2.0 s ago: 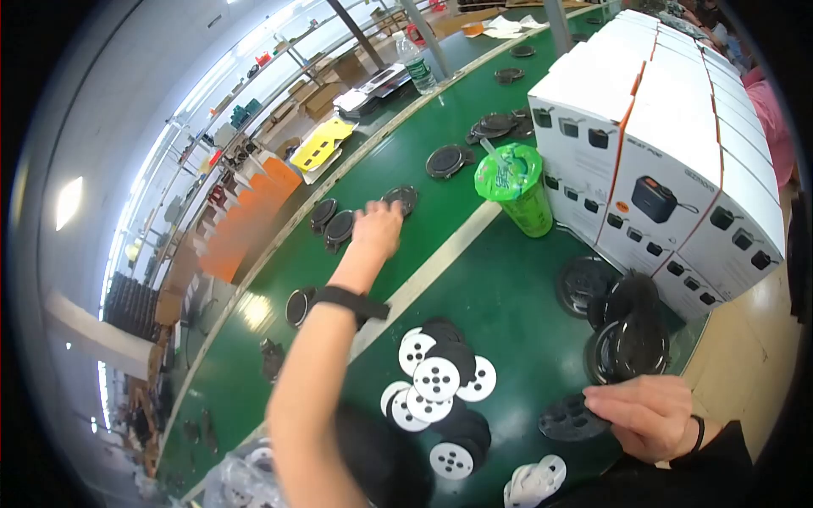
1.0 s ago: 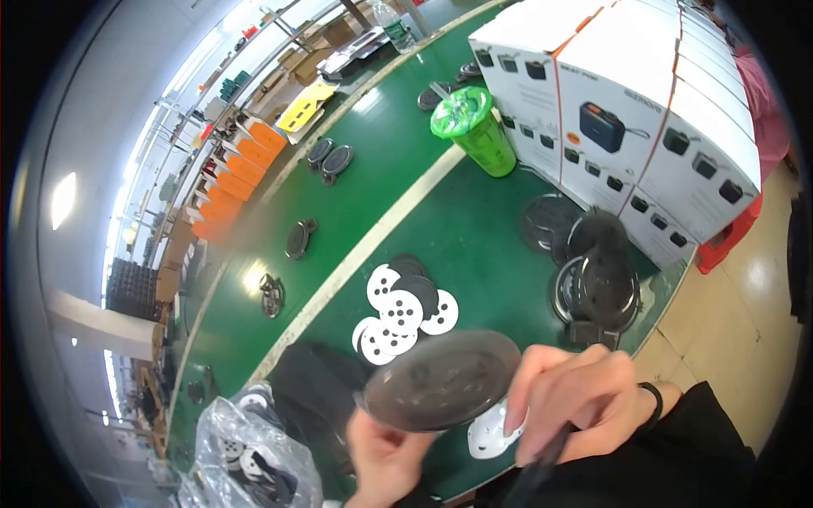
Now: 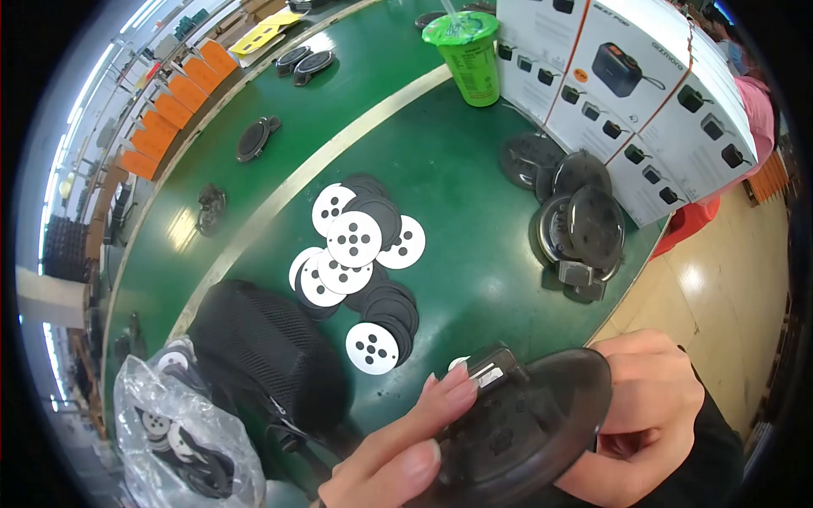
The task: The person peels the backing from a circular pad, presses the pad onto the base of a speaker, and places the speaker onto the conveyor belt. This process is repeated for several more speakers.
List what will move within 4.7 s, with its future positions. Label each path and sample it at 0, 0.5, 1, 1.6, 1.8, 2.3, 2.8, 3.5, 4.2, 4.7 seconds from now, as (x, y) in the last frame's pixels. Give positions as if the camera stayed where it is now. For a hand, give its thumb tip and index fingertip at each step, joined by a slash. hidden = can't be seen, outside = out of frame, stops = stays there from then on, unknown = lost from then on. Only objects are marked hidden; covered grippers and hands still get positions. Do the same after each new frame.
smoky plastic speaker base: (521, 428) (554, 350) (530, 362) (459, 340) (454, 338) (461, 338) (423, 358) (479, 322) (441, 360) (391, 412)
black circular pad: hidden hidden hidden (473, 333) (461, 337) (467, 367) (433, 373) (437, 371) (442, 369) (400, 424)
left hand: (434, 478)/(393, 434) (455, 468)/(409, 397) (443, 467)/(389, 411) (418, 433)/(350, 382) (418, 432)/(352, 379) (434, 437)/(372, 399) (397, 422)/(338, 408) (434, 401)/(381, 381) (393, 398)/(352, 357) (437, 464)/(329, 359)
right hand: (533, 442)/(540, 444) (567, 439)/(579, 431) (535, 436)/(546, 424) (494, 395)/(501, 371) (491, 391)/(498, 367) (480, 382)/(483, 361) (455, 390)/(447, 348) (512, 377)/(512, 339) (472, 398)/(468, 331) (492, 443)/(454, 384)

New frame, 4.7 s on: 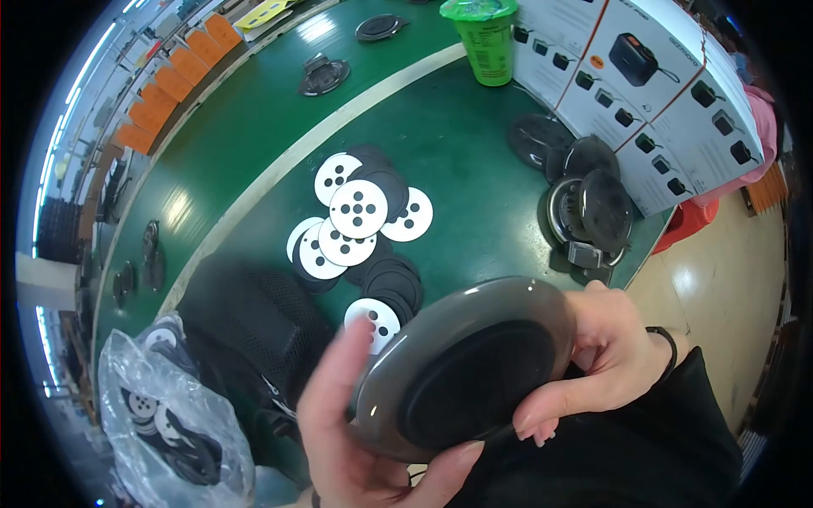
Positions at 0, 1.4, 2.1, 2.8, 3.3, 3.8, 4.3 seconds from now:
smoky plastic speaker base: (462, 368) (454, 392) (227, 100) (327, 21) stops
black circular pad: (478, 385) hidden (226, 99) (326, 20) stops
black circular pad: (358, 208) (358, 208) (358, 208) (441, 250) (445, 325) (453, 383) (450, 384)
white pad backing paper: (358, 208) (358, 208) (358, 208) (441, 251) (446, 326) (457, 357) (453, 356)
left hand: (462, 448)/(341, 323) (422, 394)/(411, 367) (286, 129)/(268, 110) (455, 307)/(474, 173) (434, 373)/(397, 299) (418, 446)/(383, 383) (406, 431)/(362, 341)
right hand: (522, 422)/(479, 357) (501, 346)/(500, 314) (537, 316)/(531, 290) (520, 317)/(524, 295) (514, 336)/(530, 329) (511, 442)/(514, 429) (520, 439)/(524, 429)

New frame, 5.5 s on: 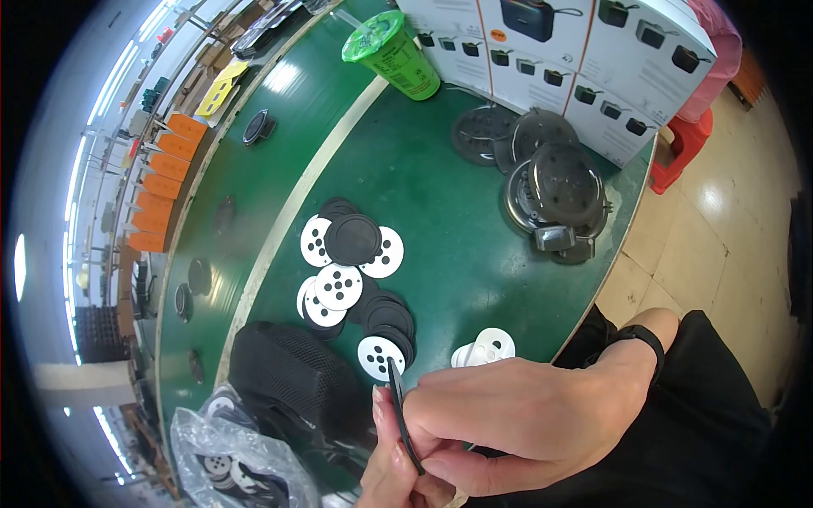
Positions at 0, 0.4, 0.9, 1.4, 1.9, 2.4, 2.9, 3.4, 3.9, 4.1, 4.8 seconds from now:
black circular pad: (404, 417) (415, 400) (342, 340) (439, 341) (490, 285) (488, 315) (425, 450) (444, 451) (443, 445) (443, 443) (442, 435)
white pad backing paper: (400, 391) (422, 367) (469, 357) (489, 354) stops
smoky plastic speaker base: (226, 218) (226, 218) (226, 218) (226, 218) (251, 184) (133, 188) (290, 432) (326, 392) (416, 409) (424, 406) (390, 379)
left hand: (406, 451)/(348, 386) (415, 443)/(393, 405) (301, 347)/(312, 351) (365, 275)/(406, 279) (253, 204)/(253, 191) (252, 256)/(252, 179) (423, 430)/(344, 356) (388, 410)/(333, 366) (336, 447)/(388, 395) (290, 443)/(406, 405) (357, 448)/(319, 377)
right hand: (438, 466)/(450, 457) (431, 439)/(456, 420) (502, 367)/(490, 352) (471, 321)/(449, 315) (511, 273)/(487, 265) (487, 313)/(464, 293) (444, 430)/(440, 389) (474, 422)/(465, 421) (459, 441)/(440, 405) (462, 442)/(442, 401) (458, 438)/(459, 413)

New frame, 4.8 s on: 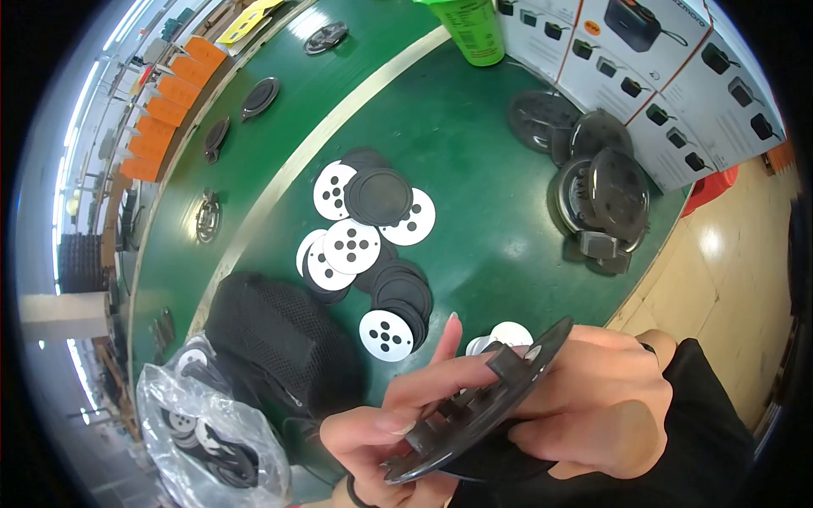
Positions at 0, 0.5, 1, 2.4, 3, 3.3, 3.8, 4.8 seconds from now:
black circular pad: (498, 457) (480, 440) (463, 423) hidden (386, 406) (388, 388) (388, 402) (304, 156)
smoky plastic speaker base: (483, 404) (466, 391) (455, 385) outside (375, 386) (383, 372) (384, 390) (308, 161)
left hand: (391, 469)/(342, 372) (420, 442)/(351, 399) (434, 447)/(368, 400) outside (362, 431)/(343, 368) (382, 411)/(340, 353) (378, 430)/(320, 366) (296, 167)/(290, 163)
right hand: (510, 458)/(522, 433) (523, 429)/(515, 427) (480, 417)/(489, 416) (517, 496)/(514, 461) (439, 420)/(471, 387) (434, 383)/(478, 357) (460, 391)/(491, 362) (475, 286)/(481, 225)

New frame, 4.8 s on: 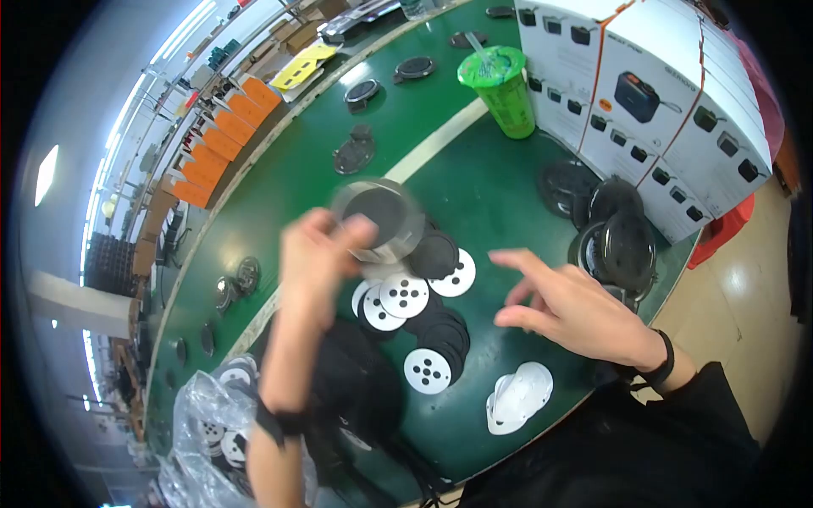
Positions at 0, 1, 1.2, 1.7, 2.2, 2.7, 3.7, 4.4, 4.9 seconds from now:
black circular pad: (375, 217) hidden hidden (343, 145) stops
smoky plastic speaker base: (377, 221) hidden hidden (344, 147) stops
smoky plastic speaker base: (353, 154) (358, 154) (364, 176) (434, 341) (535, 294) stops
black circular pad with backing: (433, 255) (433, 255) (433, 255) (436, 244) (575, 307) (515, 408) (519, 429) (529, 442) (519, 443)
left hand: (373, 227)/(363, 222) (372, 124)/(358, 130) (352, 134)/(353, 135) (392, 308)/(405, 273) (515, 339)/(481, 268) (507, 440)/(486, 387) (527, 456)/(503, 387) (533, 461)/(501, 390) (546, 467)/(512, 392)
right hand: (507, 325)/(513, 280) (505, 306)/(509, 281) (455, 279)/(457, 236) (448, 241)/(451, 222) (583, 325)/(607, 328) (553, 447)/(547, 439) (549, 473)/(558, 458) outside/(592, 501) (555, 473)/(552, 465)

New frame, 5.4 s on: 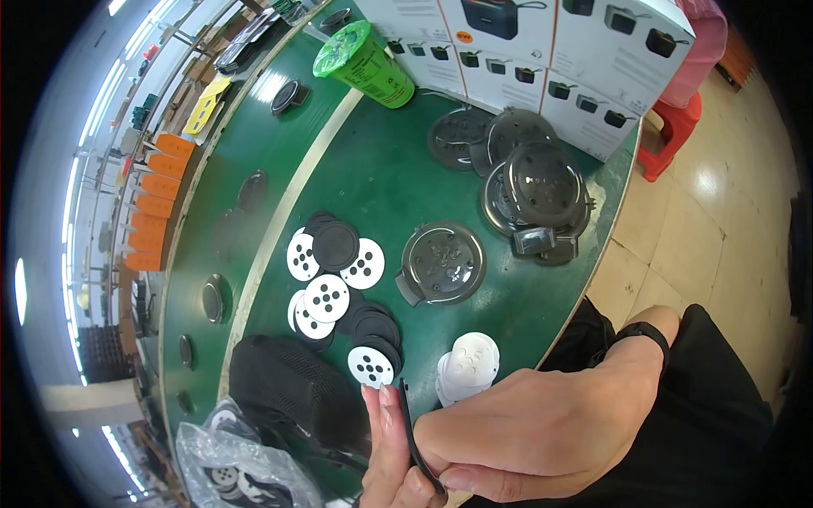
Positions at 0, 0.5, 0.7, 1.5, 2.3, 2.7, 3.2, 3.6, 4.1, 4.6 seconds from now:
black circular pad with backing: (417, 438) (431, 398) (423, 416) (410, 422) (417, 423) (414, 423) (415, 424) (416, 425) (419, 426) (422, 427)
left hand: (464, 470)/(396, 386) (448, 466)/(396, 375) (424, 474)/(393, 389) (423, 490)/(381, 400) (418, 480)/(380, 406) (425, 470)/(387, 400) (434, 470)/(396, 402) (437, 468)/(397, 404) (443, 462)/(400, 402) (452, 459)/(406, 405)
right hand: (458, 481)/(463, 465) (458, 440)/(477, 434) (446, 455)/(455, 453) (430, 470)/(434, 461) (436, 472)/(435, 466) (444, 458)/(449, 461) (440, 464)/(446, 461) (442, 468)/(439, 464) (448, 466)/(445, 463) (449, 468)/(448, 465)

